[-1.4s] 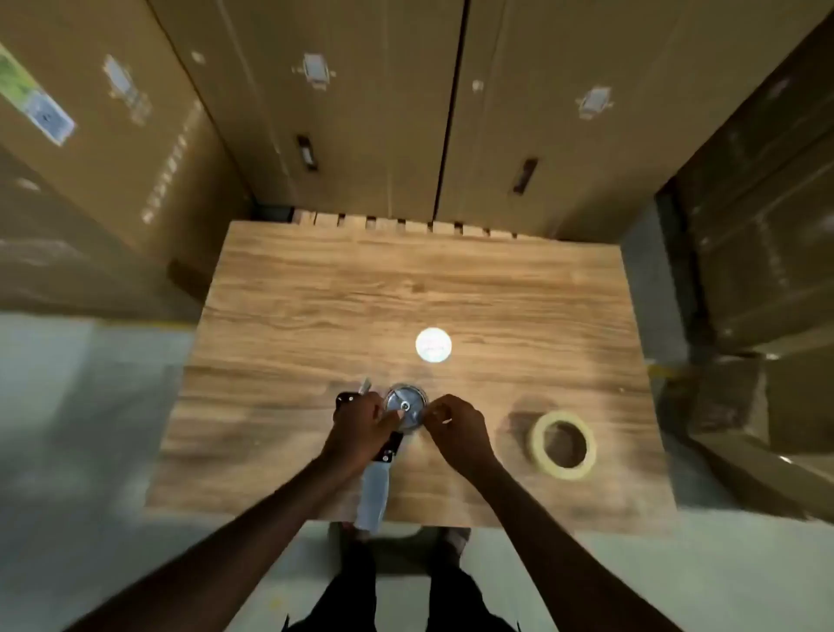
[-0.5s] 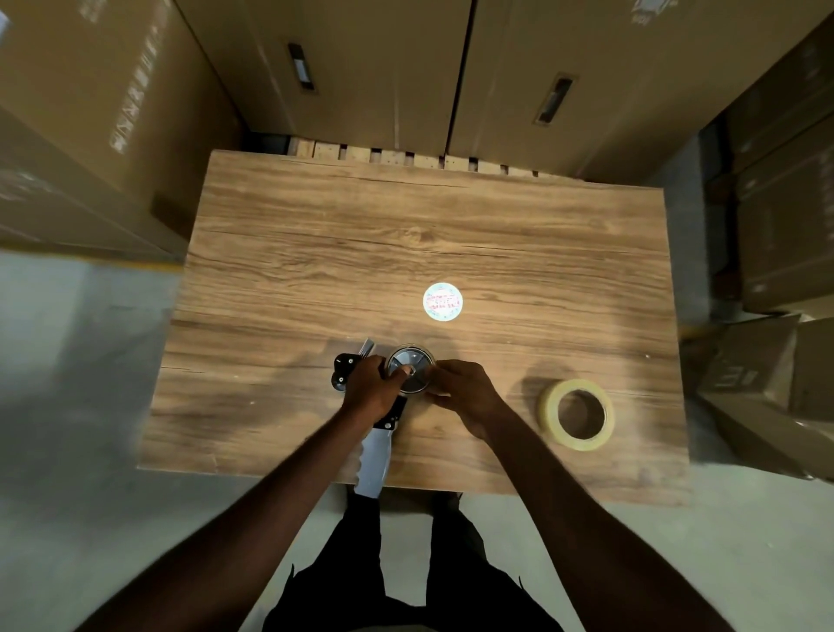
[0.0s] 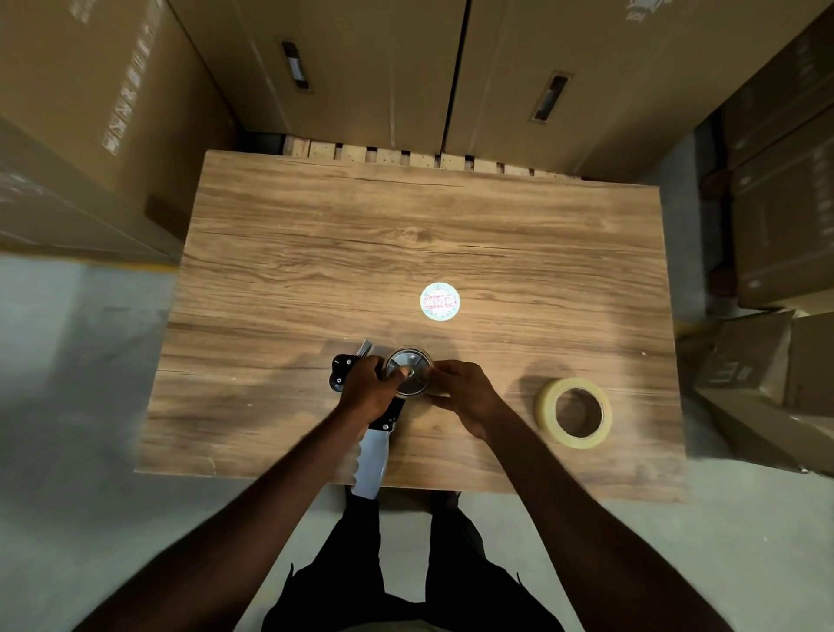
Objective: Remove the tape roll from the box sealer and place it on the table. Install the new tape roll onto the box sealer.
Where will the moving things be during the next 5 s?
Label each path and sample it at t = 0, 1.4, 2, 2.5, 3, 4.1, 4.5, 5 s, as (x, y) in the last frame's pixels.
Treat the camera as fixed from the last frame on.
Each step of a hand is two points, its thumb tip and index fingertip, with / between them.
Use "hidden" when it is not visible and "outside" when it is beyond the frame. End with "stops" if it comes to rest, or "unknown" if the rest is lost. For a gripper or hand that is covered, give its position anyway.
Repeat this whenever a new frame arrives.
handheld tape dispenser with grey handle: (388, 410) (389, 418) (384, 424) (383, 427) (381, 418) (381, 415) (385, 416) (380, 421)
nearly empty brown tape roll: (408, 371) (416, 382) (415, 388) (418, 386) (485, 326) (549, 270) stops
full yellowish clear tape roll: (573, 412) (573, 412) (573, 412) (573, 412) (573, 412) (573, 412) (574, 412) (517, 376)
left hand: (408, 367)/(392, 380) (421, 380)/(400, 386) (417, 387)/(395, 394) (418, 371)/(396, 384) (371, 394)/(368, 402) (390, 433)/(391, 417) (388, 415)/(385, 409) (371, 398)/(370, 399)
right hand: (426, 368)/(419, 373) (434, 381)/(428, 383) (438, 384)/(440, 373) (439, 380)/(429, 383) (501, 324)/(497, 339) (594, 374)/(604, 372) (586, 415)/(590, 413) (524, 395)/(518, 389)

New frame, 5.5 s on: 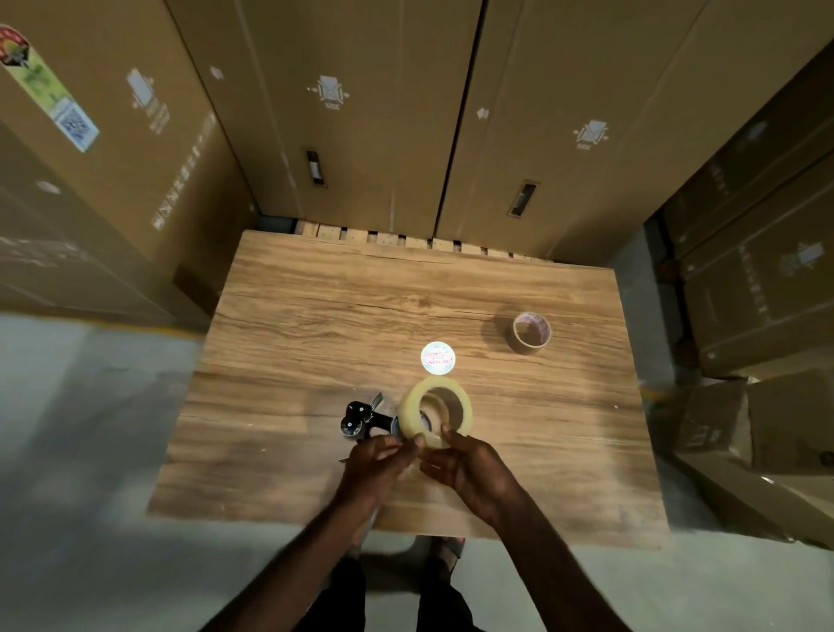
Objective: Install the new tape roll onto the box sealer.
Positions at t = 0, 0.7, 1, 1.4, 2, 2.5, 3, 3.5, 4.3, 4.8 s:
handheld tape dispenser with grey handle: (374, 430) (374, 430) (374, 430) (374, 430) (376, 456) (379, 457) (380, 460) stops
full yellowish clear tape roll: (435, 412) (418, 418) (412, 419) (412, 422) (411, 425) (413, 426) stops
left hand: (422, 441)/(415, 446) (415, 440)/(414, 444) (410, 445)/(411, 451) (405, 445)/(404, 457) (380, 397)/(370, 405) (390, 416)/(378, 420) (391, 424)/(377, 405) (390, 423)/(379, 406) (339, 485)/(343, 423) (369, 484)/(363, 429)
right hand: (438, 430)/(423, 434) (433, 425)/(428, 432) (428, 422)/(421, 429) (429, 422)/(422, 432) (437, 420)/(433, 425) (441, 435)/(440, 432) (440, 438)/(436, 435) (442, 438)/(436, 436) (449, 471)/(458, 474) (407, 505)/(425, 482)

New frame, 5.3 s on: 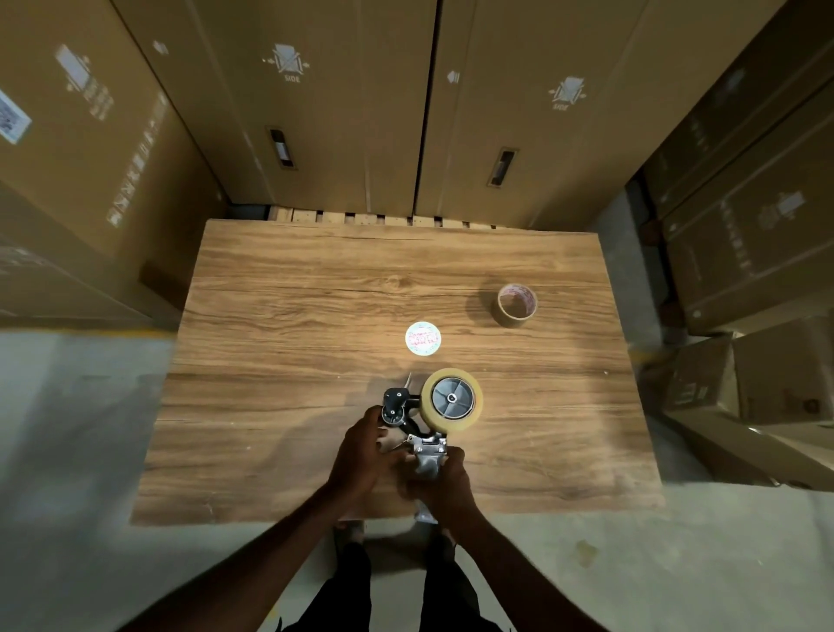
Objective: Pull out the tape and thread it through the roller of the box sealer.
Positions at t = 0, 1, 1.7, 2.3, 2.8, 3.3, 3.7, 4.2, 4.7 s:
handheld tape dispenser with grey handle: (425, 435) (446, 420) (457, 419) (462, 418) (466, 415) (470, 419) (470, 427) (464, 424) (461, 429)
full yellowish clear tape roll: (452, 399) (463, 387) (467, 384) (465, 385) (474, 384) (474, 388) (471, 391) (460, 384) (455, 392)
left hand: (413, 455)/(393, 416) (432, 382)/(435, 373) (437, 395)/(426, 395) (428, 407)/(421, 404) (410, 401)/(399, 401) (416, 410)/(408, 402) (416, 431)/(409, 427) (427, 430)/(416, 429) (424, 442)/(411, 439)
right hand: (404, 495)/(438, 463) (423, 454)/(439, 441) (449, 417)/(441, 452) (458, 409)/(442, 446) (466, 412)/(467, 452) (473, 428)/(474, 457) (475, 443)/(494, 459) (469, 443)/(499, 454) (465, 442)/(475, 443)

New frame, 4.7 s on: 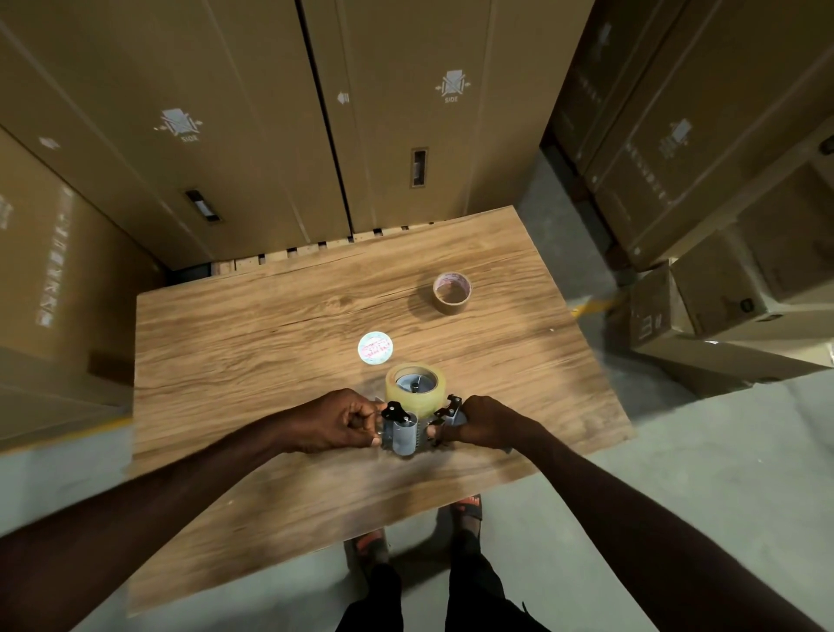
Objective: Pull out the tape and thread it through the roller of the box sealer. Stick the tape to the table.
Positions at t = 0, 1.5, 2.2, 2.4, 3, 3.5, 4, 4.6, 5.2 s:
handheld tape dispenser with grey handle: (425, 421) (421, 430) (419, 430) (419, 430) (429, 403) (429, 366) (426, 322) (414, 280) (415, 311)
full yellowish clear tape roll: (416, 388) (415, 394) (412, 395) (412, 395) (434, 358) (440, 322) (447, 271) (447, 222) (448, 354)
left hand: (383, 443)/(369, 444) (372, 461)/(367, 469) (374, 463)/(365, 473) (369, 463)/(357, 470) (363, 444)/(359, 445) (354, 420)/(360, 409) (346, 372)/(337, 350) (319, 279)/(321, 277) (309, 320)/(321, 321)
right hand: (429, 432)/(442, 430) (423, 446)/(446, 452) (418, 446)/(444, 451) (418, 448)/(443, 452) (422, 435)/(458, 438) (421, 407)/(453, 399) (409, 361)/(446, 356) (411, 318)/(443, 283) (444, 346)/(434, 342)

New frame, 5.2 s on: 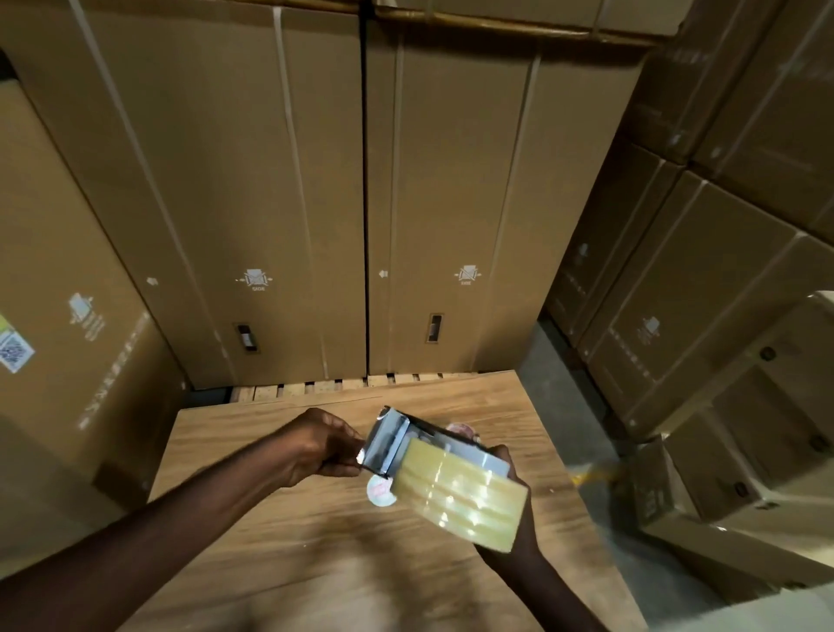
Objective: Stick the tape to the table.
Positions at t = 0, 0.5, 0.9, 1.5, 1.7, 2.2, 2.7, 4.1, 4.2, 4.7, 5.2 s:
handheld tape dispenser with grey handle: (437, 452) (450, 446) (458, 437) (450, 447) (449, 456) (440, 459) (406, 476) (400, 592) (400, 595) outside outside
full yellowish clear tape roll: (461, 494) (477, 406) (486, 396) (475, 405) (471, 414) (456, 423) (381, 477) (385, 548) (386, 549) outside outside
left hand: (350, 450)/(361, 452) (366, 430)/(360, 452) (345, 433)/(344, 475) (368, 423)/(405, 469) (385, 443)/(385, 451) (365, 450)/(371, 446) (365, 436)/(369, 437) (351, 543)/(351, 519) (355, 551)/(349, 522) (366, 562)/(344, 536) (367, 562)/(343, 536)
right hand: (457, 487)/(451, 481) (453, 479)/(466, 462) (459, 473)/(471, 454) (452, 477)/(465, 458) (451, 484)/(466, 461) (446, 485)/(460, 457) (403, 529)/(425, 497) outside/(396, 631) outside outside outside

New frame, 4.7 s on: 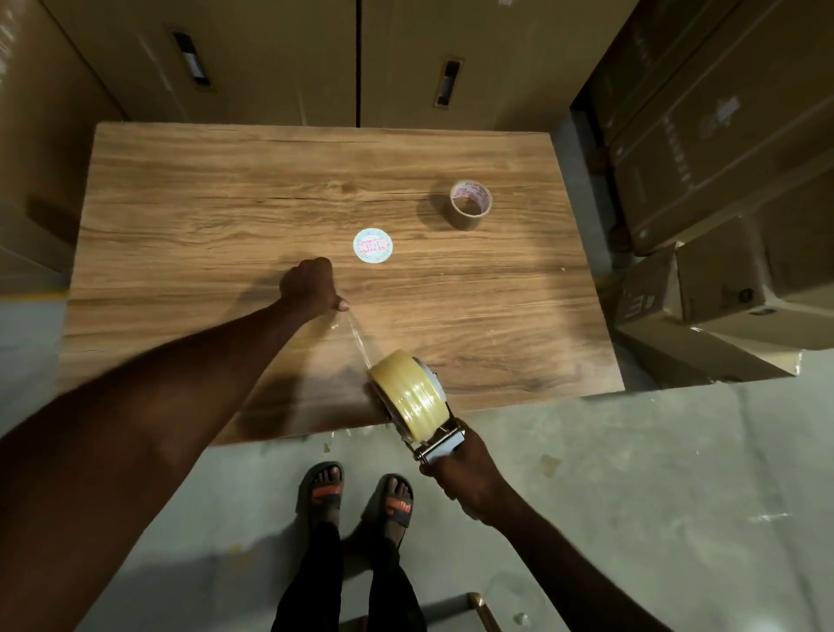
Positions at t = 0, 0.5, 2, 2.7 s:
handheld tape dispenser with grey handle: (429, 431) (471, 523) (458, 489) (484, 475)
full yellowish clear tape roll: (409, 395) (448, 491) (437, 457) (500, 428)
right hand: (433, 472)/(429, 457) (471, 565)/(474, 536) (458, 529)/(456, 514) (473, 525)/(481, 515)

